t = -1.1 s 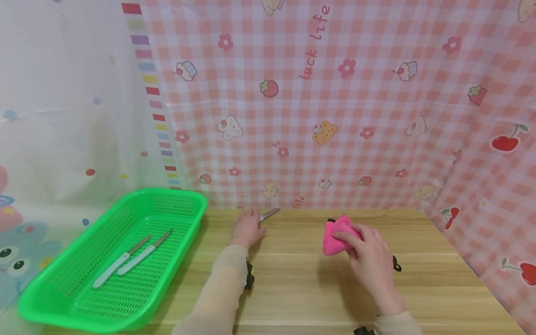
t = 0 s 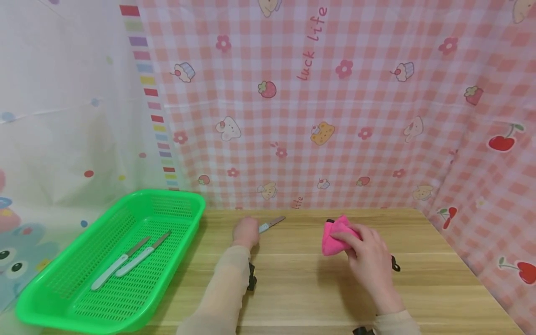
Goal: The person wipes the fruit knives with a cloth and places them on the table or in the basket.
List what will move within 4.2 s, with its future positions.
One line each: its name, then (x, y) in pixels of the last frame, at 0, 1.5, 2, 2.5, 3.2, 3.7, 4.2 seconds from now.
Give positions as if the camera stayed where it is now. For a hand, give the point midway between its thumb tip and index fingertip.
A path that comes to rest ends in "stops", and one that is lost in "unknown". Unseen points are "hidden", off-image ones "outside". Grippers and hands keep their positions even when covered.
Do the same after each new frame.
fruit knife with light blue handle: (265, 227) (282, 229) (287, 235) (286, 241) (286, 253) stops
pink cloth with black trim: (343, 237) (343, 237) (337, 233) (325, 236) (323, 239) (322, 241) (328, 233)
left hand: (255, 231) (279, 231) (285, 238) (283, 246) (285, 256) stops
right hand: (334, 237) (334, 237) (328, 235) (319, 241) (307, 246) (305, 247) (312, 237)

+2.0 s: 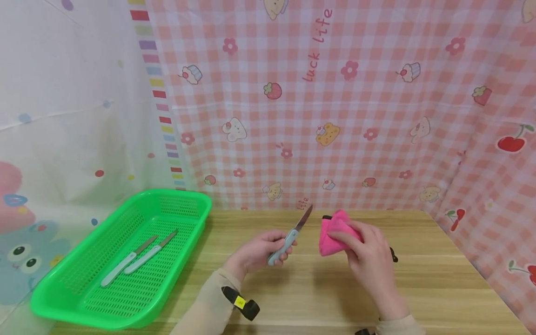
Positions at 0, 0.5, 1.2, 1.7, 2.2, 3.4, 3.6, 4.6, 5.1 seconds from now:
fruit knife with light blue handle: (292, 235) (291, 241) (291, 253) (291, 256) (292, 255) (285, 250) stops
pink cloth with black trim: (342, 234) (330, 237) (328, 239) (327, 241) (333, 233) (347, 229) (346, 229) (322, 236) (320, 237)
left hand: (289, 238) (288, 246) (290, 256) (289, 257) (289, 258) (282, 254) stops
right hand: (333, 236) (324, 241) (312, 246) (310, 247) (316, 237) (337, 232) (335, 233) (305, 244) (304, 246)

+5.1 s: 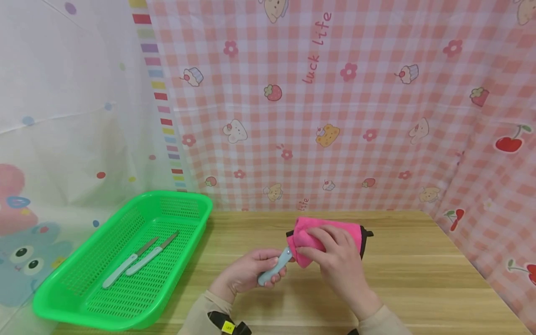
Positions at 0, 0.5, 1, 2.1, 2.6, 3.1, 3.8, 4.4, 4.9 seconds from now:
pink cloth with black trim: (321, 237) (322, 233) (329, 228) (340, 229) (337, 231) (324, 234) (318, 238) (323, 233) (332, 228)
right hand: (305, 246) (306, 240) (314, 231) (329, 232) (324, 235) (309, 240) (303, 244) (308, 237) (317, 231)

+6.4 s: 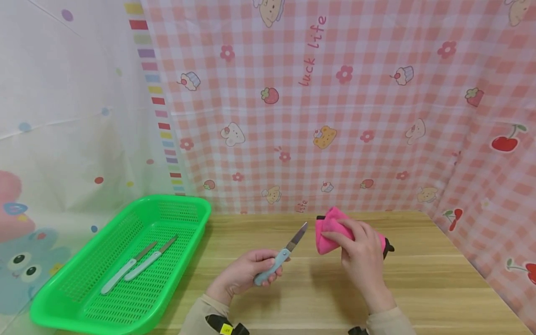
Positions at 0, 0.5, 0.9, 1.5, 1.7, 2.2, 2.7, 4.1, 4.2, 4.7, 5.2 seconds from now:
fruit knife with light blue handle: (284, 254) (277, 241) (272, 233) (273, 232) (273, 233) (278, 238) (281, 243) (282, 242) (282, 242) (279, 240) (279, 239)
pink cloth with black trim: (342, 232) (342, 232) (342, 232) (339, 232) (336, 232) (319, 240) (314, 241) (332, 239) (332, 239) (342, 236) (347, 234)
left hand: (281, 256) (275, 242) (268, 235) (262, 233) (263, 234) (266, 238) (272, 241) (273, 240) (272, 240) stops
right hand: (333, 235) (333, 235) (332, 235) (331, 235) (327, 236) (309, 242) (303, 243) (321, 240) (322, 240) (333, 236) (338, 235)

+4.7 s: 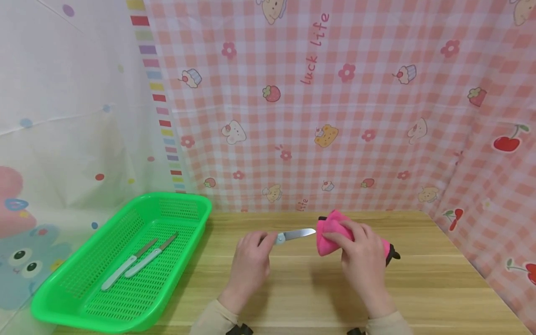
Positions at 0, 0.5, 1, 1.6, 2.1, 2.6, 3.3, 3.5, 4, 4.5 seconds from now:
pink cloth with black trim: (343, 234) (348, 233) (338, 235) (322, 237) (315, 240) (321, 239) (333, 238) (337, 237) (345, 235) (336, 233)
right hand: (333, 235) (339, 234) (329, 238) (311, 239) (305, 242) (311, 239) (323, 238) (326, 238) (335, 235) (325, 236)

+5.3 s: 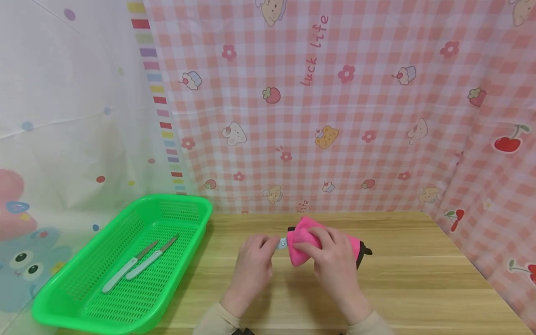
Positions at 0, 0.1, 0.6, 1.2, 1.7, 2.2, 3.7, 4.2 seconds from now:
fruit knife with light blue handle: (282, 243) (282, 244) (284, 245) (282, 245) (253, 228) (204, 208) hidden (168, 248)
pink cloth with black trim: (317, 242) (316, 242) (320, 243) (335, 241) (349, 244) (354, 246) (361, 246) (350, 241)
left hand: (273, 242) (273, 242) (274, 242) (272, 242) (245, 229) (199, 212) unknown
right hand: (306, 243) (305, 243) (310, 243) (326, 241) (340, 245) (345, 245) (349, 244) (339, 238)

